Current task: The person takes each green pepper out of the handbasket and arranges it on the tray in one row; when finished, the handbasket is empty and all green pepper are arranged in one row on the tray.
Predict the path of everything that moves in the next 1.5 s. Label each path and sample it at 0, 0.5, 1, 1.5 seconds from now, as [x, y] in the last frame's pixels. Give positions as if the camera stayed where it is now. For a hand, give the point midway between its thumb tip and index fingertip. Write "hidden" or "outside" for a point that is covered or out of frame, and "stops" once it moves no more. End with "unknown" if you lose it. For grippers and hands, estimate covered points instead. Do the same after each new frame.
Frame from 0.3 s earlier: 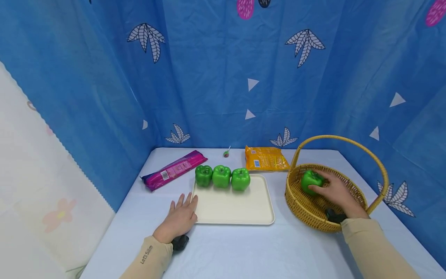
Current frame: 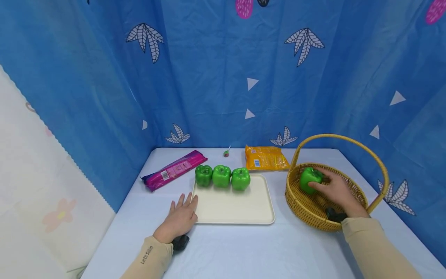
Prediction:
green bell pepper: [311, 180] [312, 174] [281, 176] hidden
right hand: [312, 176] [316, 172] [287, 176] unknown

